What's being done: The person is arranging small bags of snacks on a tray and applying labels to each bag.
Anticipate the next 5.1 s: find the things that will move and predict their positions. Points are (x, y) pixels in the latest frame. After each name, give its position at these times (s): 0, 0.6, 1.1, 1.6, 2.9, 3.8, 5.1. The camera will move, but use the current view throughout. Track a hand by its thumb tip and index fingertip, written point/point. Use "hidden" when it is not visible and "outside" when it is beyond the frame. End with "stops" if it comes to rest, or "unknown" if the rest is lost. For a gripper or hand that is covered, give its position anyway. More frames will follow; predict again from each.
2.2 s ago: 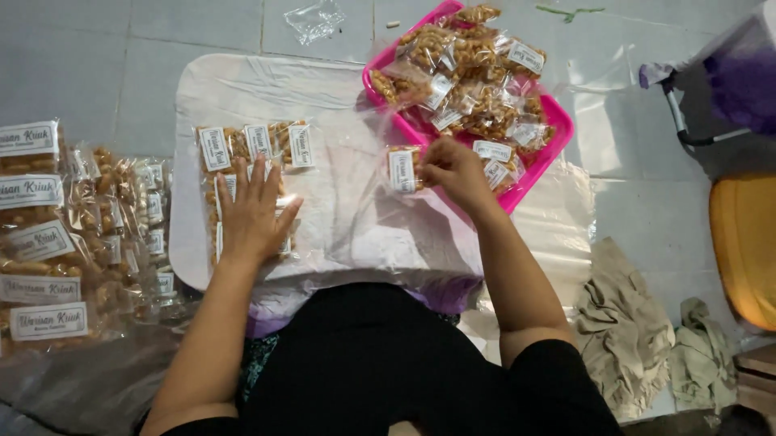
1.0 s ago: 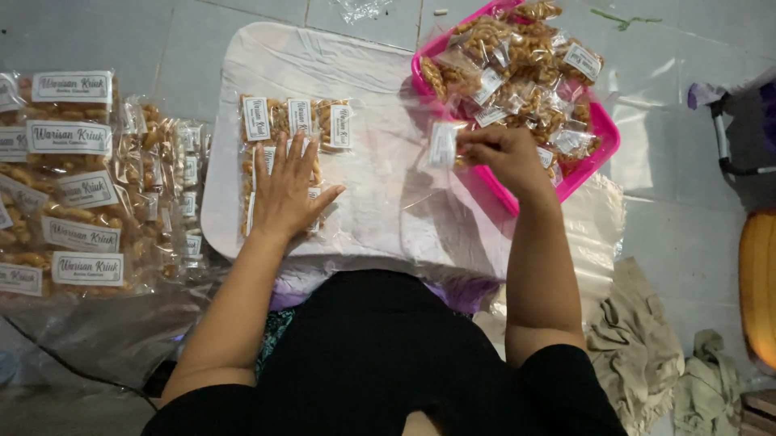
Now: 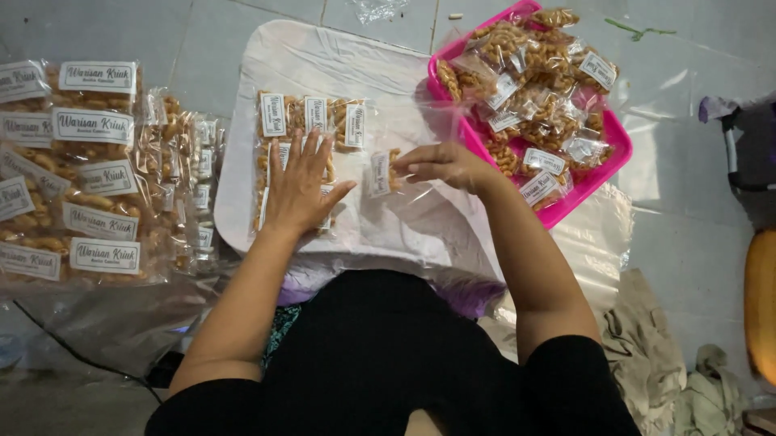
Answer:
small labeled snack bag: (383, 173) (380, 173) (371, 169) (363, 174) (368, 176) (374, 173) (410, 192)
small labeled snack bag: (542, 189) (542, 189) (542, 189) (542, 189) (542, 189) (542, 189) (579, 205)
left hand: (356, 184)/(328, 139) (383, 187)/(350, 124) (450, 198)/(458, 170) (464, 215)/(476, 179) (366, 196)/(356, 157) (353, 193)/(351, 150) (395, 206)/(374, 150)
right hand: (413, 168)/(401, 160) (415, 183)/(397, 169) (428, 188)/(417, 184) (396, 188)/(382, 186) (400, 174)/(371, 158) (405, 186)/(377, 169) (562, 197)/(563, 183)

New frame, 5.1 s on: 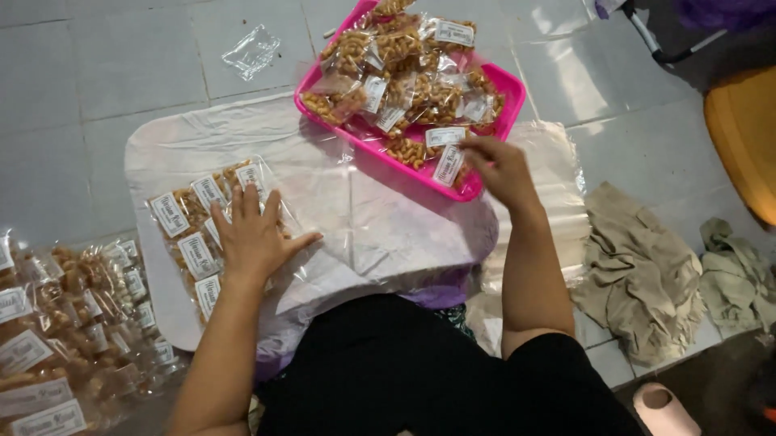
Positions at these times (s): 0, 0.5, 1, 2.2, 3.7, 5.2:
small labeled snack bag: (452, 166) (458, 166) (459, 161) (388, 243) (382, 245) (375, 248)
left hand: (317, 236)/(276, 194) (336, 230)/(294, 184) (335, 231)/(292, 183) (384, 259)/(374, 234) (382, 264)/(373, 241) (377, 264)/(364, 240)
right hand: (464, 158)/(458, 146) (467, 159)/(479, 142) (467, 163)/(474, 156) (415, 253)/(416, 248) (392, 261)/(388, 212) (393, 259)/(389, 238)

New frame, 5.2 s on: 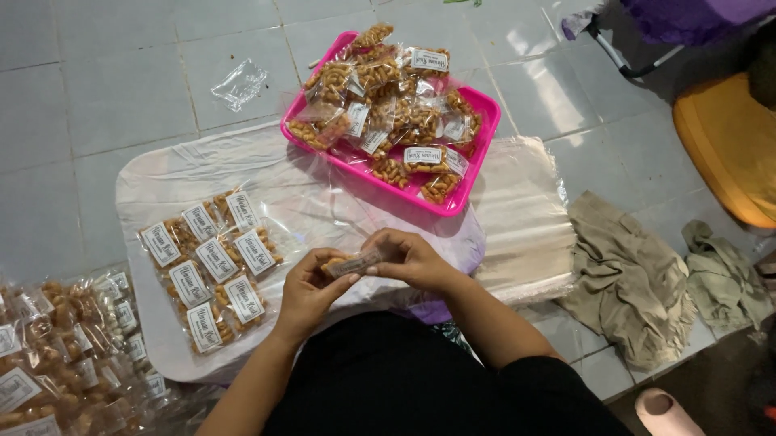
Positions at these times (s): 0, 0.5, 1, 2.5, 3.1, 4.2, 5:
small labeled snack bag: (352, 264) (455, 173) (516, 37) (340, 294) (336, 298) (311, 309) (302, 311)
left hand: (357, 281)/(344, 258) (325, 292)/(316, 268) (323, 307)/(320, 288) (340, 319)/(338, 287) (351, 310)/(347, 303) (330, 319)/(326, 308) (321, 321)/(317, 309)
right hand: (372, 275)/(367, 255) (460, 183)/(466, 172) (541, 57)/outside (362, 291)/(330, 245) (364, 274)/(354, 237) (555, 369)/(625, 420) (495, 233)/(595, 165)

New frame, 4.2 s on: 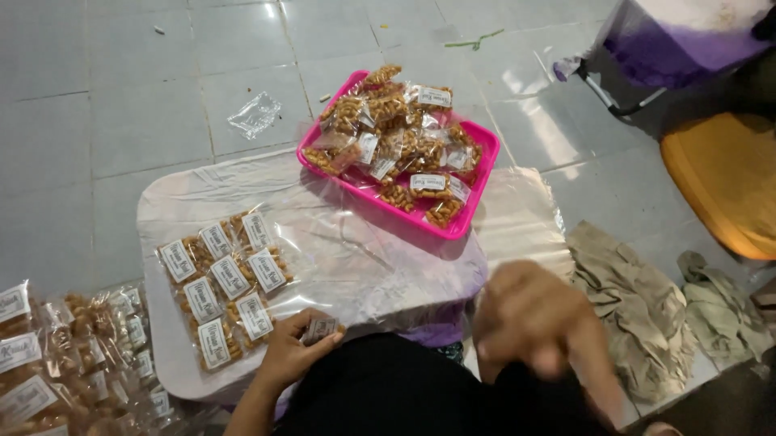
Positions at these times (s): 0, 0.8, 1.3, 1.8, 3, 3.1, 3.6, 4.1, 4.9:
small labeled snack bag: (320, 329) (311, 332) (313, 335) (314, 337) (310, 316) (316, 314) (350, 238) (354, 238) (355, 275)
left hand: (338, 340)/(334, 329) (329, 342)/(325, 330) (332, 345)/(327, 332) (331, 348)/(326, 332) (327, 323)/(325, 304) (336, 332)/(323, 300) (357, 261)/(340, 233) (359, 257)/(345, 241) (365, 288)/(354, 274)
right hand: (554, 366)/(614, 396) (496, 248)/(580, 189) (530, 107)/(575, 49) (402, 2)/(400, 27) (331, 323)/(320, 300) (337, 309)/(339, 304) (368, 239)/(376, 227) (369, 255)/(378, 211) (380, 287)/(378, 244)

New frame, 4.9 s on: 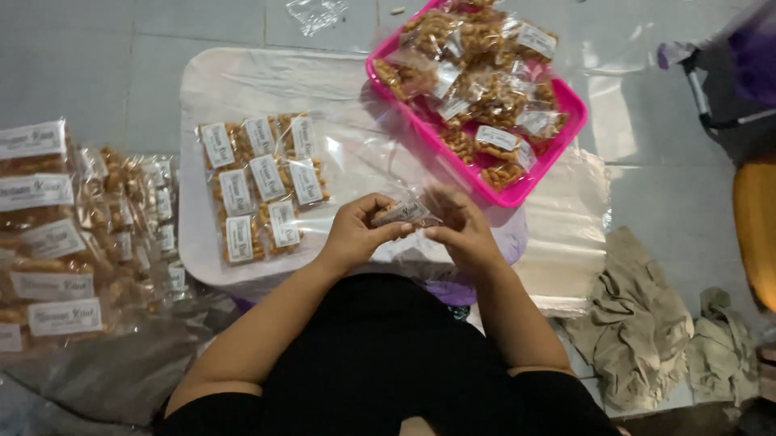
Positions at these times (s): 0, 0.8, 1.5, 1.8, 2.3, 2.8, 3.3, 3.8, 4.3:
small labeled snack bag: (401, 213) (384, 243) (384, 246) (382, 249) (393, 242) (371, 233) (364, 235) (376, 239) (389, 215)
left hand: (409, 230)/(400, 212) (399, 259)/(390, 242) (395, 264)/(388, 246) (393, 261)/(383, 239) (395, 268)/(382, 217) (363, 248)/(365, 226) (355, 246)/(358, 224) (367, 249)/(354, 207) (379, 232)/(357, 184)
right hand: (423, 234)/(434, 187) (420, 241)/(420, 225) (398, 257)/(387, 225) (395, 258)/(383, 236) (412, 231)/(402, 250) (648, 166)/(752, 155) (748, 73)/outside (419, 172)/(407, 143) (390, 222)/(397, 183)

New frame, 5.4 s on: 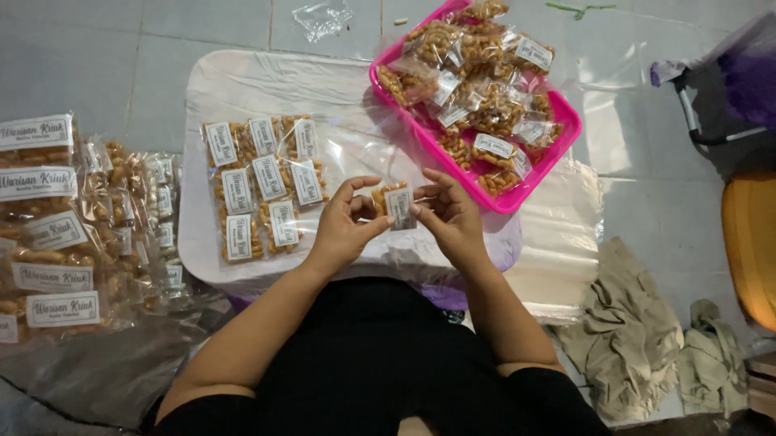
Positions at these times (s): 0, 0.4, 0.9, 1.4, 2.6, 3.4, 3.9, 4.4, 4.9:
small labeled snack bag: (395, 206) (402, 216) (482, 202) (490, 215) (419, 243) (624, 158) (621, 143) (613, 138) (592, 113)
left hand: (394, 223)/(376, 180) (398, 234)/(387, 191) (339, 261)/(348, 211) (457, 385)/(546, 385) (430, 196)/(441, 187) (410, 200)/(414, 200) (409, 200)/(416, 199) (412, 197)/(415, 199) (409, 199)/(421, 197)
right hand: (410, 210)/(426, 168) (406, 225)/(422, 177) (484, 209)/(506, 161) (500, 228)/(520, 162) (424, 239)/(419, 206) (629, 168)/(752, 92) (634, 150)/(746, 71) (628, 147)/(735, 64) (604, 121)/(681, 92)

